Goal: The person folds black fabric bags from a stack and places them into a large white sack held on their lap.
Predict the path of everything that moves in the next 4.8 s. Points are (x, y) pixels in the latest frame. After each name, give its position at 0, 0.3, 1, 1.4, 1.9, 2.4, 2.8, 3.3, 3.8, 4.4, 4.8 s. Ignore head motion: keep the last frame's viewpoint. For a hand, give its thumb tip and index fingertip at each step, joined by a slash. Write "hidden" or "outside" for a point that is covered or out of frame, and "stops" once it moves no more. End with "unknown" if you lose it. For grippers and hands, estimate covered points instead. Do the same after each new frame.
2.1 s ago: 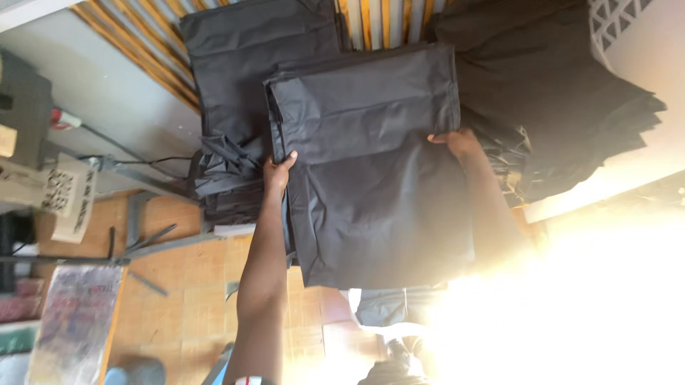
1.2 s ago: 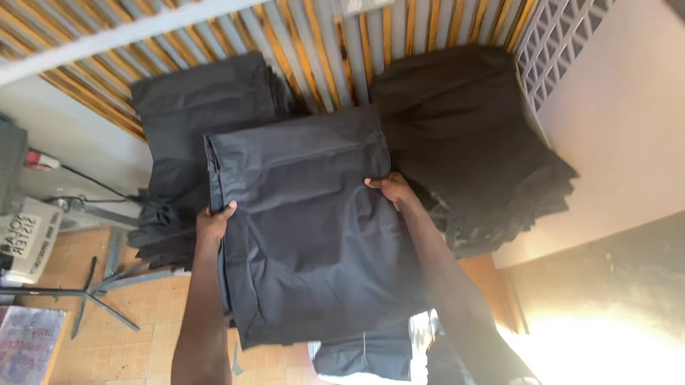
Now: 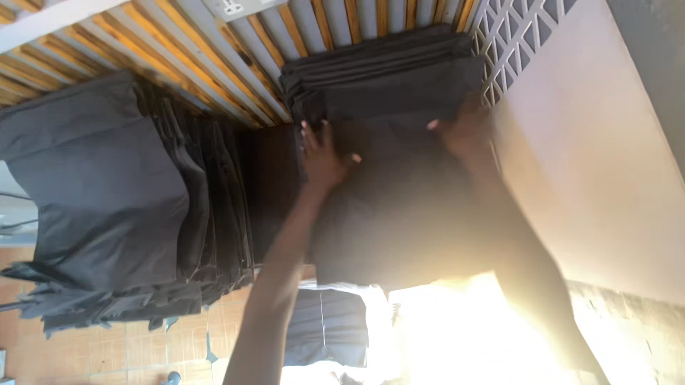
bundle of black fabric bags: (96, 192) (96, 192) (96, 192) (96, 192) (96, 192) (96, 192) (96, 192) (96, 192) (116, 197) (124, 202) (122, 215)
left hand: (365, 155)/(326, 124) (363, 154)/(330, 128) (366, 161)/(336, 139) (400, 218)/(382, 192) (401, 236)/(383, 205) (340, 287)/(327, 255) (182, 317)/(156, 304) (120, 316)/(90, 302) (103, 207)/(52, 211) (105, 204)/(61, 208) (76, 222)/(73, 217)
right hand: (440, 122)/(463, 93) (401, 135)/(433, 110) (397, 140)/(428, 112) (400, 204)/(420, 179) (401, 211)/(416, 193) (341, 242)/(359, 225) (184, 302)/(178, 279) (125, 286)/(133, 259) (152, 202)/(200, 182) (155, 204)/(207, 184) (163, 226)/(212, 199)

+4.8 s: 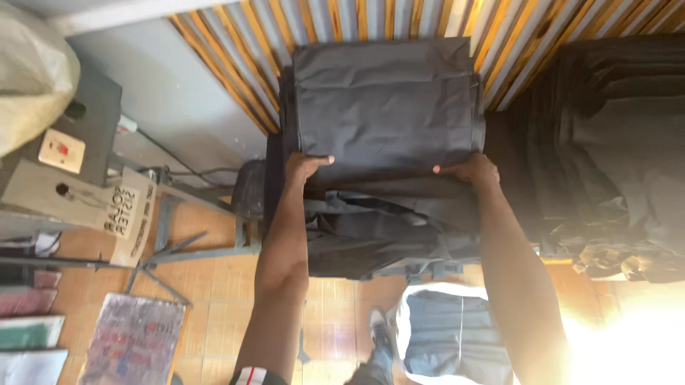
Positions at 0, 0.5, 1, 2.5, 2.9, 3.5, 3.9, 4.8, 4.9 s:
bundle of black fabric bags: (387, 160) (388, 165) (397, 194) (401, 223) (417, 231) (537, 256) outside (661, 156) (661, 156)
left hand: (333, 161)/(304, 161) (331, 167)/(317, 171) (338, 196)/(318, 193) (329, 236)/(314, 248) (351, 253)/(330, 264) (447, 271)/(442, 281) (664, 167)/(655, 193) outside/(669, 127) outside/(670, 124)
right hand: (435, 176)/(476, 160) (438, 175)/(472, 163) (449, 198)/(486, 186) (475, 229)/(498, 219) (495, 225)/(507, 215) outside outside outside outside

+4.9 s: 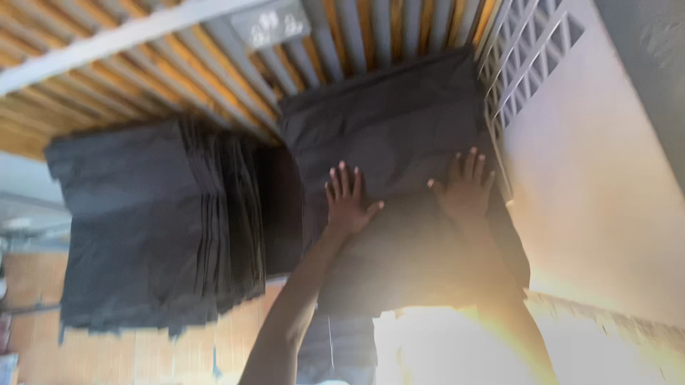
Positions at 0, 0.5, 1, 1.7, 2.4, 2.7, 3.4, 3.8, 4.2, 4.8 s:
left hand: (384, 205)/(358, 170) (379, 203)/(356, 170) (383, 244)/(379, 222) (378, 266)/(372, 242) (269, 341)/(264, 321) (200, 353)/(188, 335) (192, 341)/(174, 308) (194, 341)/(164, 309) (223, 381)/(209, 356) (314, 357)/(313, 348)
right hand: (431, 174)/(458, 156) (417, 175)/(450, 156) (384, 226)/(406, 207) (387, 228)/(407, 212) (268, 316)/(282, 293) (211, 346)/(216, 318) (209, 348)/(201, 309) (236, 355)/(248, 330) outside/(253, 380) (309, 366)/(312, 357)

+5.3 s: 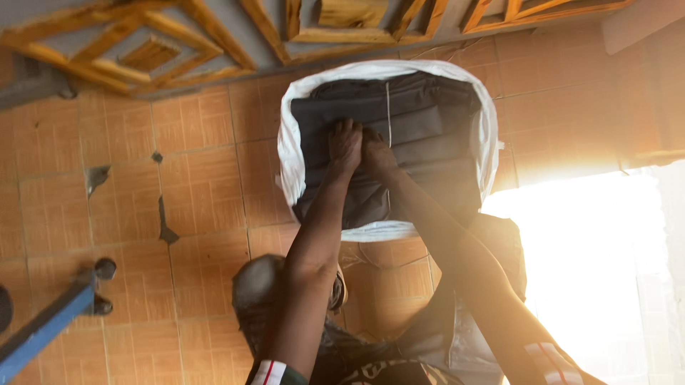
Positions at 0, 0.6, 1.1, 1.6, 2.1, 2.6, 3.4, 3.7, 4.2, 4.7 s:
single black fabric bag: (369, 128) (347, 131) (317, 149) (267, 150) (362, 116) (385, 144) (391, 136) (387, 129) (355, 163) (376, 139)
left hand: (354, 145)/(357, 131) (338, 132)/(339, 129) (338, 130)/(338, 124) (246, 157)/(237, 133) (339, 130)/(307, 108) (365, 154)/(357, 132) (378, 132)/(372, 132) (365, 106)/(365, 102) (335, 98)/(336, 111) (347, 132)/(364, 65)
right hand: (357, 149)/(357, 137) (358, 144)/(353, 114) (343, 126)/(345, 115) (348, 141)/(366, 127) (390, 131)/(394, 107) (409, 158)/(405, 133) (413, 140)/(414, 144) (410, 99)/(404, 84) (385, 127)/(382, 121) (379, 73)/(384, 71)

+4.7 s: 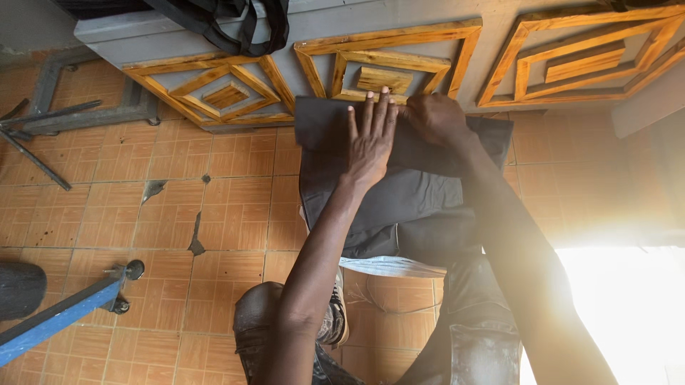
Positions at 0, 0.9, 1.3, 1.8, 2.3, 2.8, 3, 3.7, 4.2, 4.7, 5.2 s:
single black fabric bag: (396, 166) (380, 158) (375, 152) (365, 128) (319, 20) outside outside hidden outside outside outside
left hand: (372, 157)/(391, 102) (379, 119)/(365, 117) (365, 121)/(363, 120) (311, 100)/(296, 86) outside outside unknown
right hand: (404, 113)/(408, 113) (399, 142)/(384, 115) (385, 153)/(387, 91) (437, 48)/(429, 63) outside outside unknown

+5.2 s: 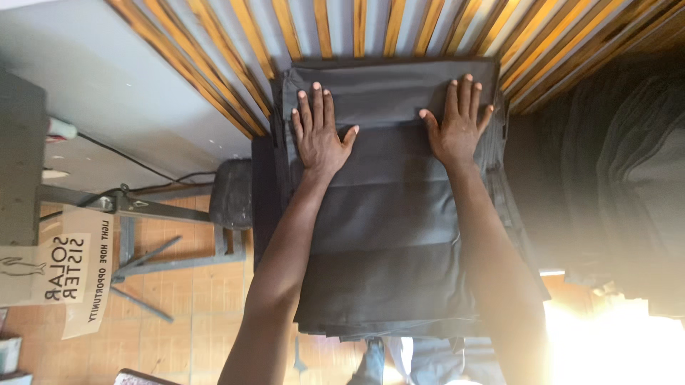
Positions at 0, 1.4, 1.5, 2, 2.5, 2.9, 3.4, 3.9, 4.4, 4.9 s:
left hand: (356, 130)/(326, 92) (409, 202)/(380, 169) (408, 202)/(379, 169) (407, 200)/(379, 166) (420, 217)/(406, 191) (445, 267)/(437, 242) (506, 370)/(503, 353) outside (484, 382)/(487, 378) (459, 328)/(458, 324)
right hand: (422, 111)/(454, 82) (424, 196)/(446, 170) (423, 195)/(444, 169) (405, 231)/(419, 211) (415, 229)/(425, 208) (447, 295)/(454, 269) (510, 380)/(509, 365) outside outside/(487, 380) (456, 332)/(455, 328)

